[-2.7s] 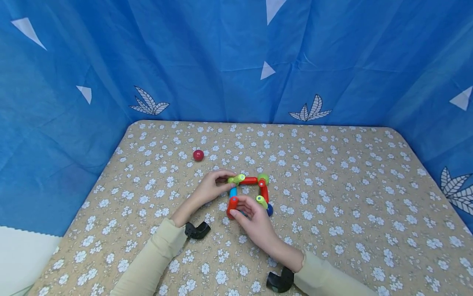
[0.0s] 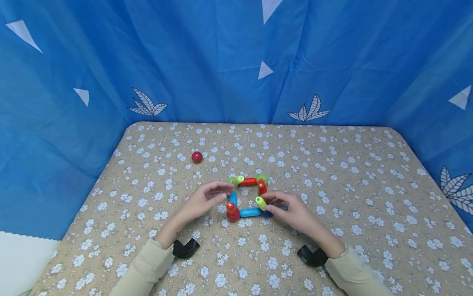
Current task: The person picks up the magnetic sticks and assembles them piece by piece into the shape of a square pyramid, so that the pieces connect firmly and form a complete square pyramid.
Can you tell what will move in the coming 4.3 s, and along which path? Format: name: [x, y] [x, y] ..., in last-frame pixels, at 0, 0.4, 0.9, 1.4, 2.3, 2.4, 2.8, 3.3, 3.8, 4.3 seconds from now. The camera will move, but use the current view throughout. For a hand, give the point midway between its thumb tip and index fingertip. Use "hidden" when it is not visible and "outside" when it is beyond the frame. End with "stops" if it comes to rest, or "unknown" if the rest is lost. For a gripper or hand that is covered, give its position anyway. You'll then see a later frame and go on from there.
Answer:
red magnetic stick: [231, 210] [230, 207] [235, 202] [239, 201] stops
left hand: [230, 193] [237, 209] [241, 205] [243, 202] [243, 200] [241, 199] [235, 181] [239, 184] [240, 186] [240, 199]
right hand: [262, 204] [258, 205] [258, 201] [257, 200] [260, 197] [264, 193] [263, 185] [253, 186] [252, 185] [260, 197]

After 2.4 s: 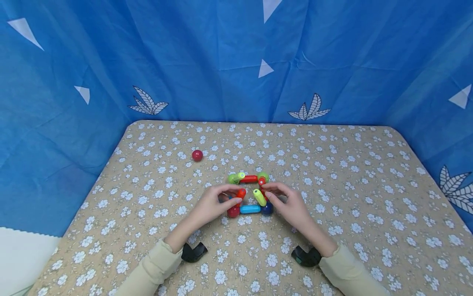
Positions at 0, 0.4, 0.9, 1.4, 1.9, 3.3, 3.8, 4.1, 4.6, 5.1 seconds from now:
left hand: [241, 197] [235, 179] [239, 182] [240, 184] [240, 196] [242, 200] [242, 199] [228, 189] [189, 170] [185, 167]
right hand: [264, 191] [263, 184] [253, 184] [253, 184] [260, 195] [253, 198] [254, 198] [268, 193] [330, 177] [325, 184]

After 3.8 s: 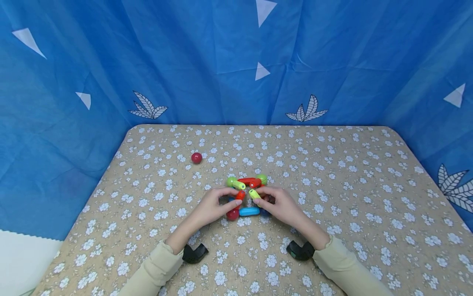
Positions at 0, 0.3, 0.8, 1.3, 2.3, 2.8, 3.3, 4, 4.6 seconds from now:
red magnetic ball: [197, 158] [197, 158] [197, 158] [197, 158] [200, 159] [232, 171] [244, 180] [249, 185] [248, 185]
left hand: [241, 200] [226, 190] [188, 172] [184, 169] [201, 159] [233, 171] [246, 182] [249, 188] [238, 186]
right hand: [252, 199] [266, 194] [328, 177] [323, 184] [320, 194] [320, 194] [320, 194] [318, 194] [286, 195]

